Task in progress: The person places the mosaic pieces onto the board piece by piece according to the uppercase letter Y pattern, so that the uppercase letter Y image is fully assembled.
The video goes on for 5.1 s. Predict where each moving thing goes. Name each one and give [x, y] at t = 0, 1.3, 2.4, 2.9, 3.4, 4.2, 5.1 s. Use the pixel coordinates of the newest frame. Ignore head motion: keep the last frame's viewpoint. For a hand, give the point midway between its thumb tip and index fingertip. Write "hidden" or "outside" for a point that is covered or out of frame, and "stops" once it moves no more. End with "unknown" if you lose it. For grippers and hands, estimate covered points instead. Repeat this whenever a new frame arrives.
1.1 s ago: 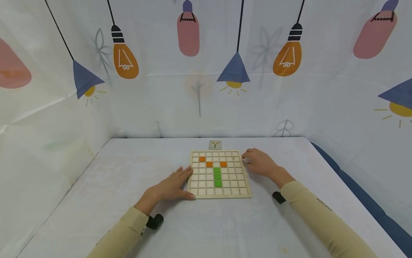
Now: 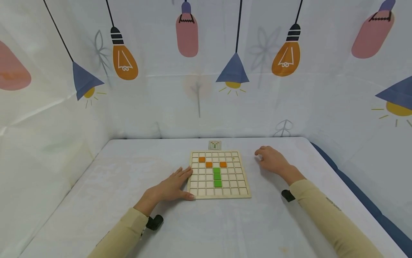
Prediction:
small orange square mosaic tile: hidden [266, 159] [261, 160] [258, 160] [255, 159] [245, 158] [235, 157]
right hand: [261, 159] [268, 161] [263, 163] [260, 163] [256, 162] [246, 160] [236, 160]

